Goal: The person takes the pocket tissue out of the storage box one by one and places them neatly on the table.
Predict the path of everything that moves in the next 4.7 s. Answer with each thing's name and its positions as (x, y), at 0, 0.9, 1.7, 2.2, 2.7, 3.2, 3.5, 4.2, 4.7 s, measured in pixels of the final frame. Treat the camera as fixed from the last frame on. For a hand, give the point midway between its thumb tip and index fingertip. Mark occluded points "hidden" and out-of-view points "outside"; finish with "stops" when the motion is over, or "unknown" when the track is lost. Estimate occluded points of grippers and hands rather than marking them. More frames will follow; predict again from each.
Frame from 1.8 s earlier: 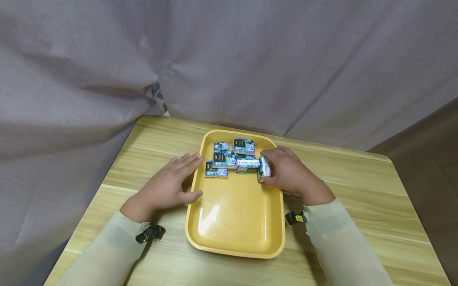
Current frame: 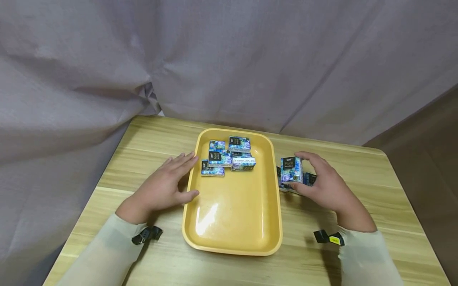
blue floral pocket tissue pack: (291, 171) (321, 182) (333, 188) (332, 190) (330, 188) stops
right hand: (299, 168) (329, 181) (342, 187) (339, 188) (339, 186) (340, 186) (340, 186) (345, 181) (315, 175)

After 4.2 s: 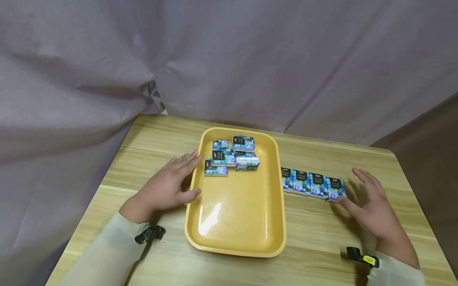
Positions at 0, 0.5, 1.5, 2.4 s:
right hand: (351, 182) (321, 176) (275, 170) (261, 160)

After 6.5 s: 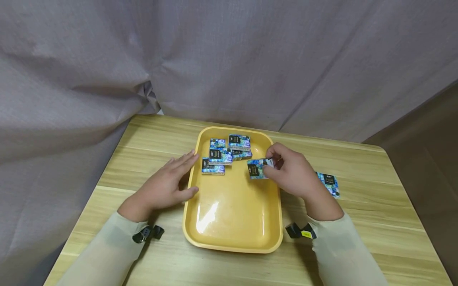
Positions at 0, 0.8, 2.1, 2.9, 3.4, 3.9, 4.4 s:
blue floral pocket tissue pack: (260, 168) (277, 174) (335, 182) (350, 185) (348, 187) stops
right hand: (274, 163) (292, 169) (354, 186) (365, 194) (361, 196) (363, 198) (365, 195)

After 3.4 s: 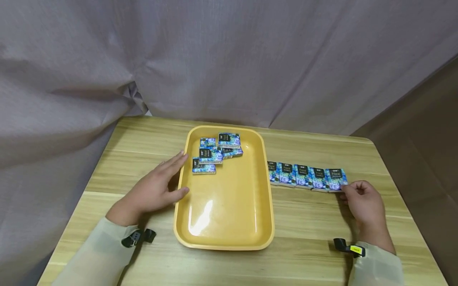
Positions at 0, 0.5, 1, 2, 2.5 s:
right hand: (350, 188) (352, 189) (354, 186) (307, 154) (264, 148)

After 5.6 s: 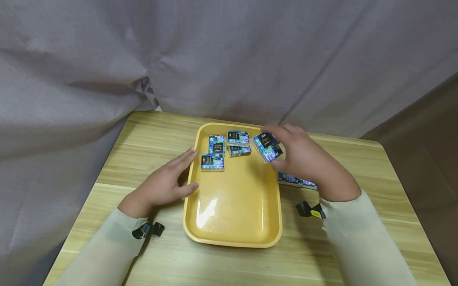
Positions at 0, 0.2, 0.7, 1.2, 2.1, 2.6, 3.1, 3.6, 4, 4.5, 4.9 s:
blue floral pocket tissue pack: (267, 147) (276, 154) (292, 167) (290, 188) (285, 193) stops
right hand: (275, 146) (282, 152) (298, 167) (293, 187) (284, 190) (283, 190) (285, 192) (288, 185) (281, 186) (270, 191) (263, 191)

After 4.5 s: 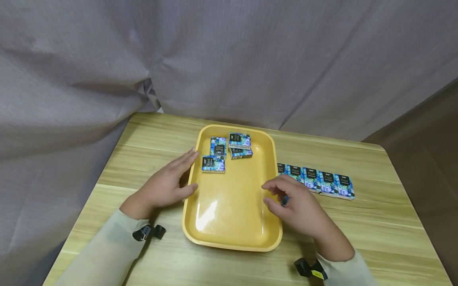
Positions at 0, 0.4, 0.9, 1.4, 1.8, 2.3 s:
right hand: (271, 194) (265, 194) (260, 192) (251, 185) (243, 175) (232, 160)

